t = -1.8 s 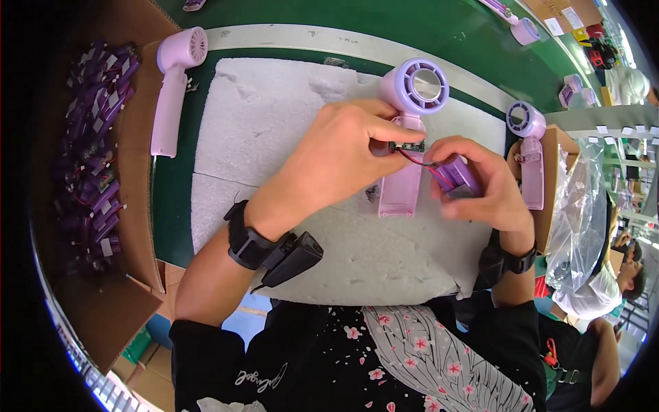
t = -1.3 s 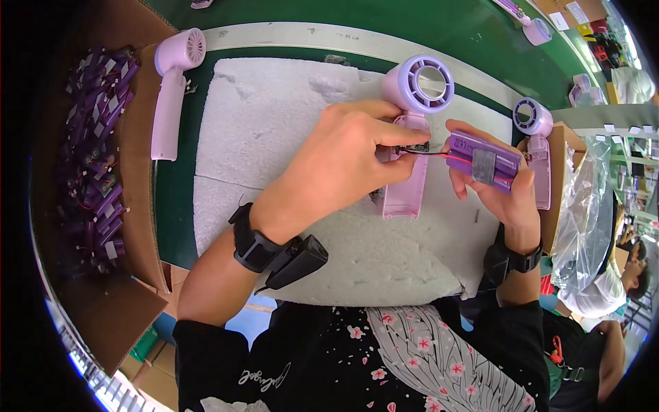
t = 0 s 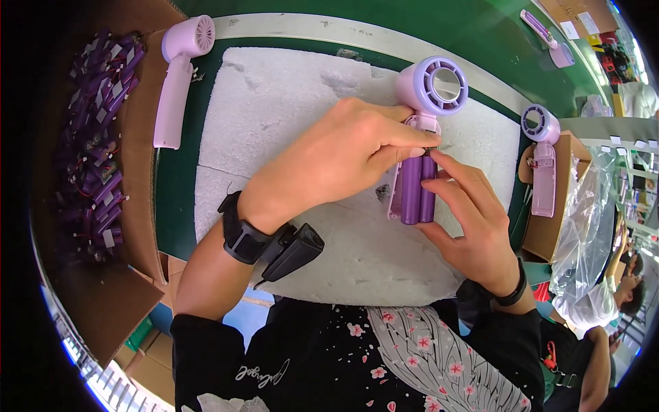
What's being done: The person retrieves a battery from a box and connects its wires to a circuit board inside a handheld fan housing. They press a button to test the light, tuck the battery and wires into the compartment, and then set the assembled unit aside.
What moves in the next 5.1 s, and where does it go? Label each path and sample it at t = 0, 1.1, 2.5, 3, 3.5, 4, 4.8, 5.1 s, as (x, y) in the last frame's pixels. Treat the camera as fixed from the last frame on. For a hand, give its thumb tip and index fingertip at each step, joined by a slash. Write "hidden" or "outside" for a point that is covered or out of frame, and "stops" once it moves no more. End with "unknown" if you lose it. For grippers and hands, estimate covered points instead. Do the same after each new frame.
lilac handheld fan housing: (424, 134) (434, 127) (494, 12) stops
purple battery pack: (418, 190) (424, 179) (489, 26) stops
lilac handheld fan housing: (543, 157) (543, 157) (533, 146) (533, 141) (439, 127) (418, 120) (430, 127) (439, 136)
purple battery pack: hidden hidden hidden hidden hidden (119, 86) (474, 149) (452, 183)
left hand: (410, 151)/(435, 133) (408, 182)/(433, 135) (392, 116)/(397, 72) (415, 102)/(422, 81) (148, 90)/(138, 80) (104, 85)/(107, 85) (409, 116)/(413, 94) (401, 163)/(406, 142)
right hand: (425, 224)/(428, 187) (416, 211)/(436, 160) (528, 131)/(545, 103) (537, 144)/(557, 111) (442, 129)/(456, 132) (424, 130)/(436, 126) (443, 149)/(463, 133) (430, 161)/(450, 159)

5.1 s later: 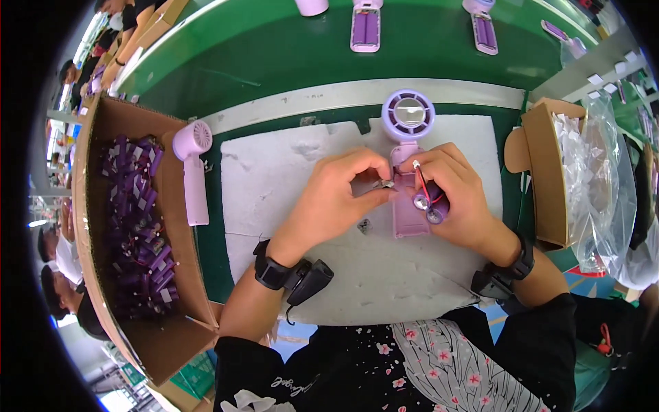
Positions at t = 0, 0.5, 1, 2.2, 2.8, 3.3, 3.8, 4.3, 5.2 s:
lilac handheld fan housing: (409, 163) (416, 168) (416, 168) (410, 176) stops
purple battery pack: (433, 202) (441, 206) (439, 215) (453, 206) (459, 191) (454, 191) stops
left hand: (386, 196)/(383, 177) (397, 203)/(404, 182) (383, 209)/(402, 197) (401, 193)/(403, 187) (390, 208)/(400, 185) (389, 204)/(395, 172) (390, 200)/(399, 170) (393, 196)/(413, 166) (396, 189)/(411, 171)
right hand: (411, 188)/(422, 181) (420, 205)/(422, 187) (419, 207)/(419, 198) (418, 202)/(420, 191) (422, 200)/(420, 188) (423, 202)/(415, 190) (423, 199)/(416, 188) (423, 201)/(417, 191) (423, 190)/(418, 160)

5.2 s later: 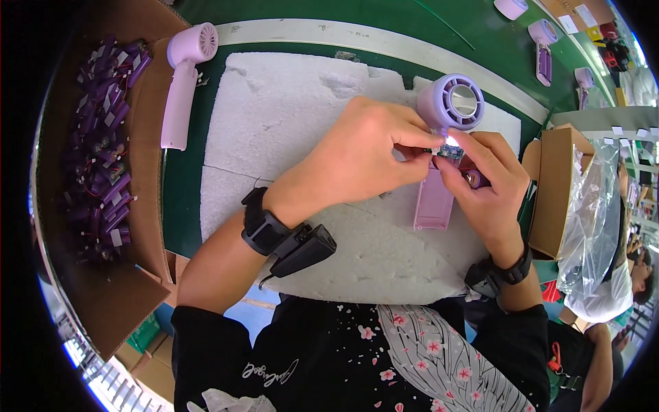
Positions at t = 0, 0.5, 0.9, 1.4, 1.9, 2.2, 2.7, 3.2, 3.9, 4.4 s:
lilac handheld fan housing: (443, 149) (442, 149) (442, 149) (443, 149) (442, 147) (441, 148) (442, 148) (439, 148) (422, 132) (424, 130)
purple battery pack: (474, 175) (475, 174) (481, 175) (484, 175) (482, 177) (478, 179) (478, 178) (469, 185) (453, 179) (454, 178)
left hand: (417, 155)/(440, 141) (417, 155)/(442, 142) (426, 161)/(439, 131) (419, 162)/(418, 146) (420, 169)/(417, 147) (421, 172)/(432, 139) (424, 153)/(441, 141) (417, 147)/(445, 143) (398, 148)/(429, 134) (399, 145)/(428, 134)
right hand: (441, 164)/(451, 132) (441, 161)/(449, 131) (449, 154)/(457, 135) (454, 155)/(458, 143) (450, 159)/(454, 144) (450, 162)/(450, 144) (448, 160)/(452, 140) (434, 195)/(458, 158) (467, 196)/(471, 183) (472, 190)/(473, 182)

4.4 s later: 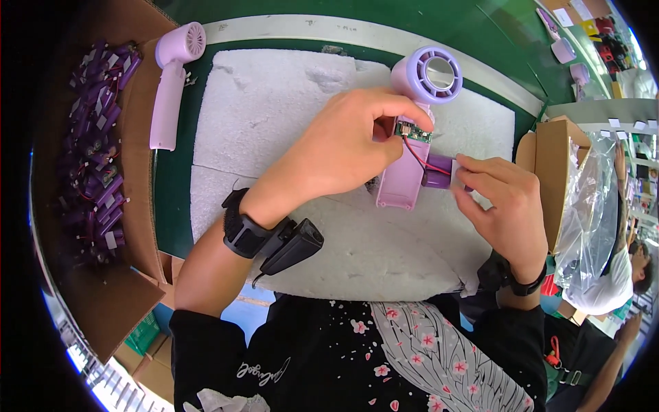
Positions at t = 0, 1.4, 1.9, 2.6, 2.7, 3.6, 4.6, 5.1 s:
lilac handheld fan housing: (415, 126) (416, 129) (419, 122) (415, 127) (414, 126) (412, 128) (422, 131) (427, 131)
purple battery pack: (446, 173) (452, 186) (465, 195) (434, 204) (429, 194) (412, 181) (404, 177) (413, 171)
left hand: (390, 141)/(419, 129) (400, 145)/(429, 125) (398, 152)/(428, 128) (404, 149)/(430, 128) (406, 146)/(431, 128) (408, 143)/(436, 127) (403, 171)/(429, 136) (417, 155)/(441, 117)
right hand: (464, 185)/(465, 177) (449, 202)/(443, 161) (477, 256)/(446, 147) (433, 247)/(433, 163) (428, 233)/(434, 159) (421, 217)/(427, 179) (406, 203)/(419, 138) (419, 182)/(433, 136)

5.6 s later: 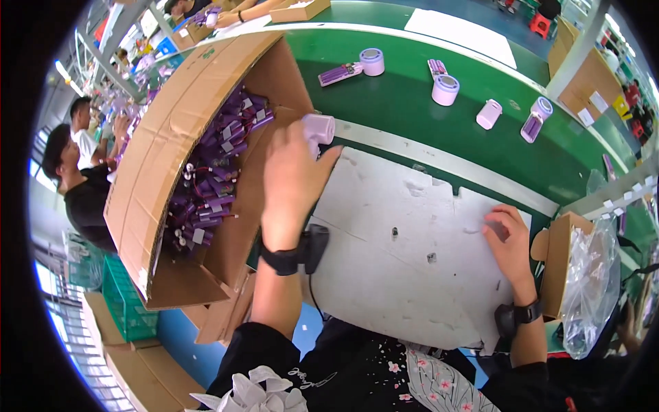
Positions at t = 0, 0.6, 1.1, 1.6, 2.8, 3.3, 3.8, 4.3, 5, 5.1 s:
lilac handheld fan housing: (315, 139) (418, 169) (464, 237) (463, 237) (467, 232) (469, 232) (466, 236) stops
purple battery pack: hidden hidden hidden (231, 107) (485, 251) (477, 269) (471, 270) (494, 253) (491, 264) (491, 265)
left hand: (331, 149)/(314, 129) (404, 206)/(407, 194) (338, 140)/(336, 130) (244, 106)/(241, 107) (443, 251)/(445, 232) (447, 250)/(454, 236) (438, 252)/(454, 246) (442, 252)/(456, 245) (457, 241)/(454, 243) (456, 242)/(453, 243)
right hand: (486, 230)/(489, 219) (479, 234)/(489, 208) (475, 233)/(494, 195) (473, 231)/(493, 194) (466, 245)/(483, 237) (460, 257)/(470, 250) (460, 260)/(466, 252) (466, 249)/(481, 242) (470, 251)/(470, 241) (469, 252)/(469, 242)

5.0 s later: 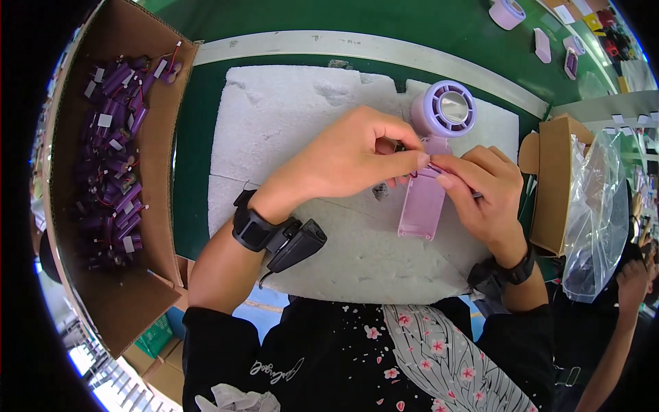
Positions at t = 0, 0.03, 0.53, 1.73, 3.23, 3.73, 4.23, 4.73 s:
purple battery pack: (476, 191) (475, 190) (473, 190) (465, 196) (472, 177) (475, 183) (478, 187) (478, 192)
left hand: (424, 164)/(420, 165) (423, 165)/(419, 165) (412, 175)/(416, 164) (409, 172)/(428, 145) (410, 165)/(426, 147) (417, 178)/(438, 146) (423, 178)/(442, 151) (423, 178)/(441, 151)
right hand: (445, 173)/(442, 159) (444, 173)/(442, 161) (435, 173)/(437, 165) (435, 182)/(433, 172) (433, 168)/(445, 142) (447, 163)/(454, 154) (447, 173)/(451, 158) (454, 174)/(455, 159)

